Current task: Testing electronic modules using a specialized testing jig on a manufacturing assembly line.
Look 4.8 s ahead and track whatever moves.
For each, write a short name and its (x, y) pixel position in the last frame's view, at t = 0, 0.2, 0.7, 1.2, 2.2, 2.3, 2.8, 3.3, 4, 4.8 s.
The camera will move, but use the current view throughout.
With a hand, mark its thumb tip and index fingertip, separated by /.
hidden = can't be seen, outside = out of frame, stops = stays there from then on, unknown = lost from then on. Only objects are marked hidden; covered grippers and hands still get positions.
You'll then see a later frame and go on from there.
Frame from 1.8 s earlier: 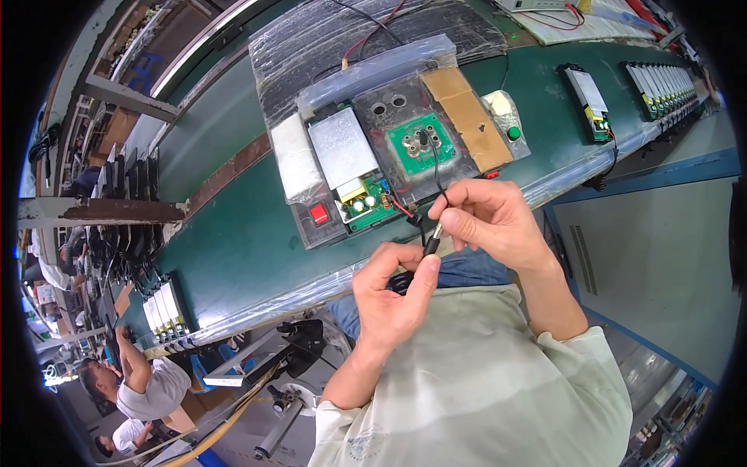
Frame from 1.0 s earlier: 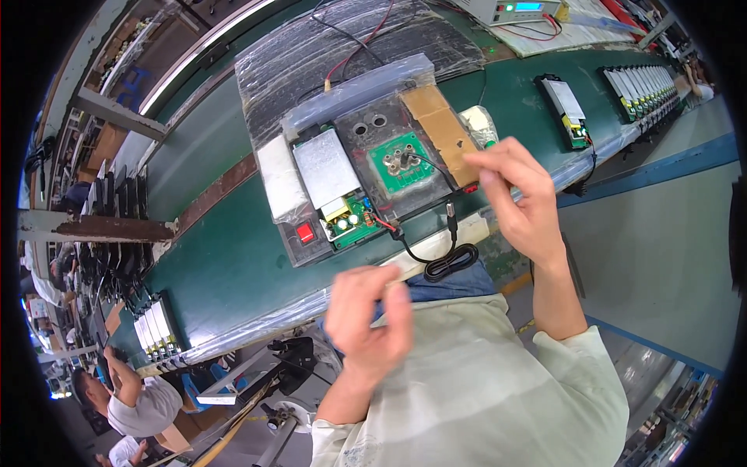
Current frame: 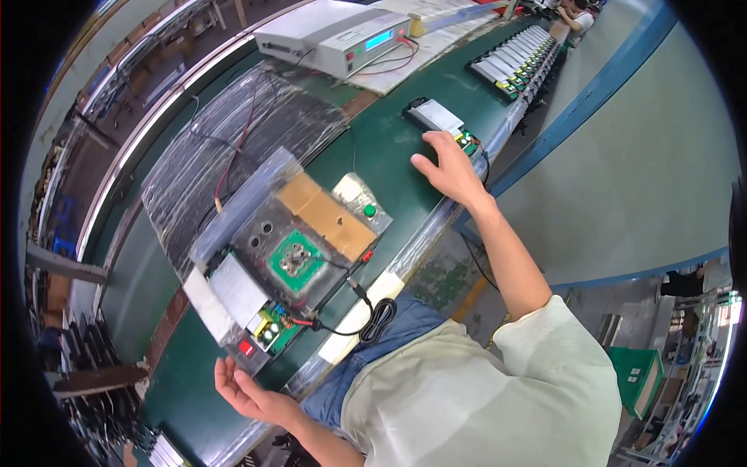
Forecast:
power supply module with silver plate and cord: (442, 121) (463, 108) (486, 84) stops
left hand: (232, 374)/(219, 361) (232, 375)/(219, 361) (234, 377)/(222, 365) (265, 366)/(234, 352) (272, 355)/(238, 338) (270, 358)/(236, 336) (263, 355)/(221, 348) (264, 355)/(228, 347) (263, 357)/(227, 349) (272, 357)/(238, 343)
right hand: (413, 155)/(424, 136) (442, 134)/(451, 119) (480, 106)/(483, 93) (428, 159)/(425, 139) (392, 198)/(394, 176) (391, 198)/(393, 176) (388, 199)/(391, 177) (387, 199)/(391, 177) (389, 198)/(392, 178) (396, 193)/(397, 173)

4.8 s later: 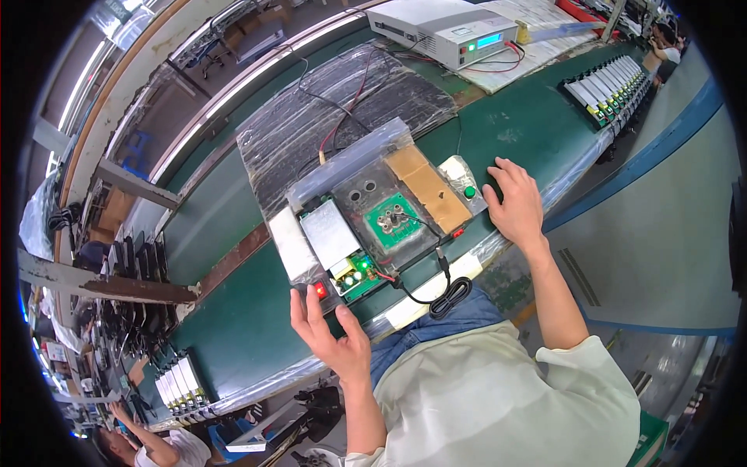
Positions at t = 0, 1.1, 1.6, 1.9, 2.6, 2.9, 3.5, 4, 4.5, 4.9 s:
power supply module with silver plate and cord: (337, 248) (337, 248) (337, 248) (332, 232) (527, 133) (522, 128) (531, 138) stops
power supply module with silver plate and cord: (189, 378) (189, 378) (189, 378) (189, 378) (212, 352) (277, 331) (338, 238) (336, 249) stops
short black adapter cable: (430, 229) (424, 242) (416, 255) (411, 262) (401, 279) (401, 279) (401, 279) (401, 279) (401, 279) (409, 268)
left hand: (336, 309)/(309, 286) (442, 297)/(435, 275) (372, 342)/(373, 330) (206, 369)/(179, 380) (225, 352)/(200, 345) (306, 349)/(255, 306) (370, 244)/(315, 229) (374, 286)/(305, 263) (400, 374)/(376, 350) (413, 372)/(397, 356)
right hand: (490, 186)/(494, 168) (434, 261)/(432, 258) (358, 274)/(338, 222) (346, 271)/(320, 233) (548, 160)/(535, 124) (530, 146)/(519, 123) (321, 190)/(309, 168) (318, 188)/(311, 166) (435, 258)/(431, 252) (429, 288)/(425, 268)

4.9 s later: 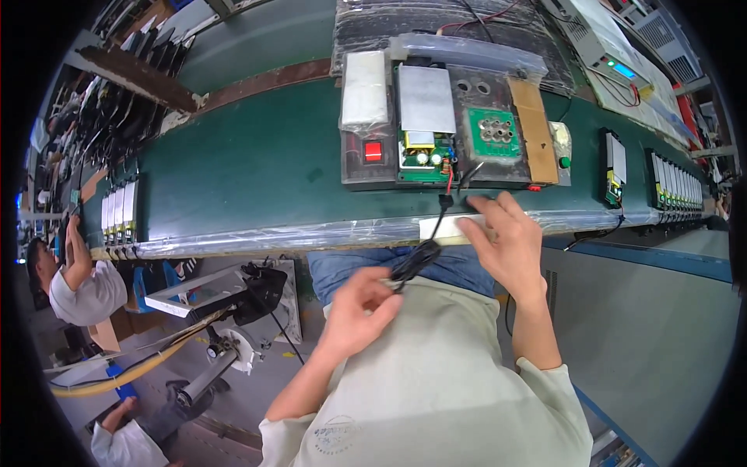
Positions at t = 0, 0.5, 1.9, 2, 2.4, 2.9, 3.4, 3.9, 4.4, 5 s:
power supply module with silver plate and cord: (614, 167) (614, 167) (614, 167) (614, 167) (614, 167) (614, 167) (614, 167) (645, 174) (652, 176) (652, 176)
short black adapter cable: (461, 190) (549, 202) (527, 185) (524, 183) (521, 178) (532, 163) stops
left hand: (395, 300)/(386, 274) (416, 274)/(416, 255) (490, 245)/(494, 221) (465, 238)/(470, 216) (331, 188)/(333, 172) (322, 180)/(324, 161) (314, 182)/(313, 160) (308, 179)/(320, 194) (320, 181)/(320, 175) (369, 190)/(360, 147)
right hand: (467, 223)/(475, 201) (524, 209)/(504, 202) (519, 136)/(512, 131) (516, 131)/(512, 126) (512, 129)/(510, 125) (530, 124)/(532, 104) (579, 153)/(584, 146) (632, 177)/(636, 178) (603, 173)/(611, 165) (566, 166)/(574, 154)

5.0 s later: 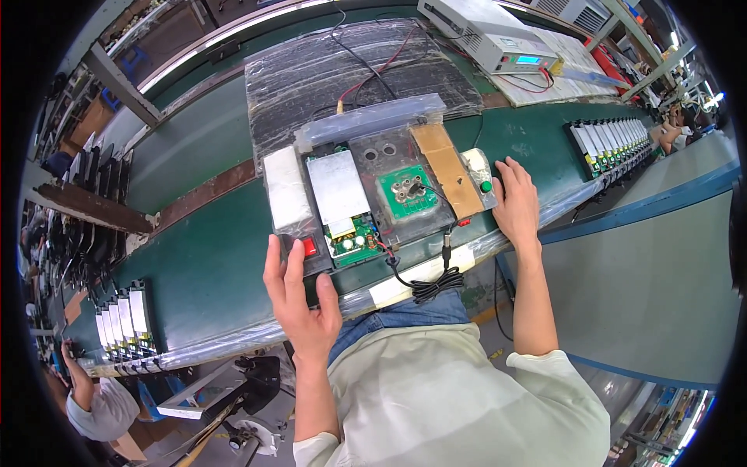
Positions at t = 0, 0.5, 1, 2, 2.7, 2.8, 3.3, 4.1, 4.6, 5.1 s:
short black adapter cable: (447, 203) (447, 203) (447, 203) (447, 203) (447, 203) (447, 203) (447, 203) (446, 213) (443, 207) (431, 213)
left hand: (318, 275)/(297, 243) (326, 274)/(303, 237) (319, 274)/(291, 229) (309, 277)/(285, 247) (308, 276)/(289, 243) (308, 277)/(290, 243) (306, 280)/(303, 252) (440, 273)/(437, 247) (418, 307)/(422, 268) (306, 275)/(282, 248)
right hand: (496, 180)/(501, 164) (496, 180)/(501, 164) (494, 181)/(500, 164) (495, 181)/(500, 164) (494, 181)/(500, 164) (495, 181)/(500, 164) (508, 180)/(511, 167) (444, 231)/(443, 227) (450, 223)/(452, 212) (406, 214)/(410, 172)

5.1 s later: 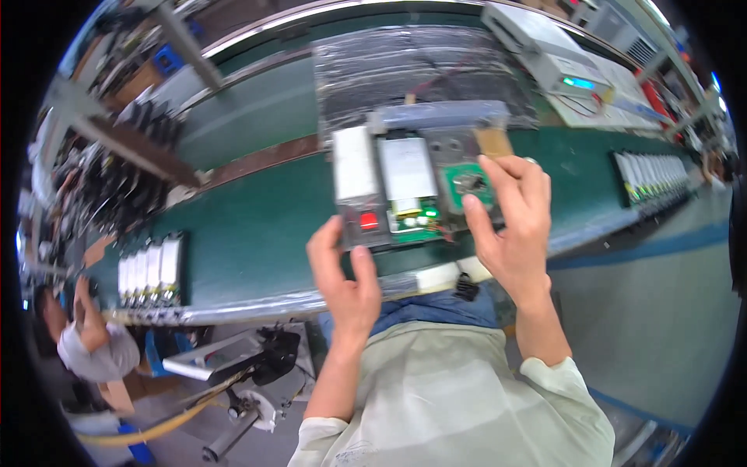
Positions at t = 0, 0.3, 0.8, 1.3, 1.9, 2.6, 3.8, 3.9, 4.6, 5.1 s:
power supply module with silver plate and cord: (410, 187) (405, 176) (401, 190) (595, 186) (607, 173) stops
power supply module with silver plate and cord: (170, 269) (170, 269) (170, 269) (170, 269) (197, 255) (392, 191) (408, 185) stops
short black adapter cable: (488, 207) (481, 209) (468, 211) stops
left hand: (358, 250)/(339, 220) (362, 247)/(336, 219) (359, 245)/(339, 222) (246, 255)/(218, 239) (216, 264)/(176, 250) (401, 224)/(363, 167) (414, 247)/(359, 187) (415, 246)/(360, 188) (426, 322)/(422, 303) (370, 342)/(365, 323)
right hand: (465, 205)/(476, 166) (384, 233)/(396, 166) (393, 241)/(390, 192) (601, 227)/(609, 186) (604, 189)/(604, 163) (548, 196)/(547, 180) (401, 132)/(411, 108) (402, 132)/(410, 107) (460, 247)/(471, 235) (465, 246)/(464, 239)

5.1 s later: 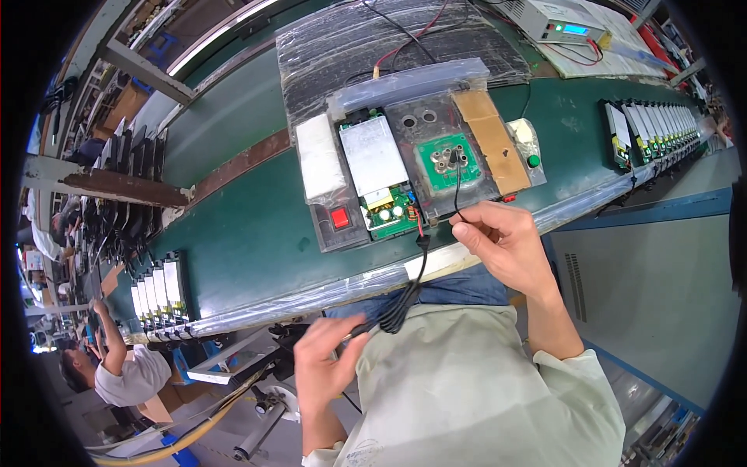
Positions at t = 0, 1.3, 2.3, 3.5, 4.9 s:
short black adapter cable: (456, 193) (482, 178) (485, 198) stops
left hand: (367, 337)/(361, 318) (492, 257)/(485, 236) (284, 235)/(278, 217) (339, 246)/(321, 213) (335, 244)/(314, 204)
right hand: (456, 229)/(455, 220) (471, 183)/(472, 159) (568, 143)/(591, 133) (563, 154)/(574, 144) (543, 156)/(553, 144)

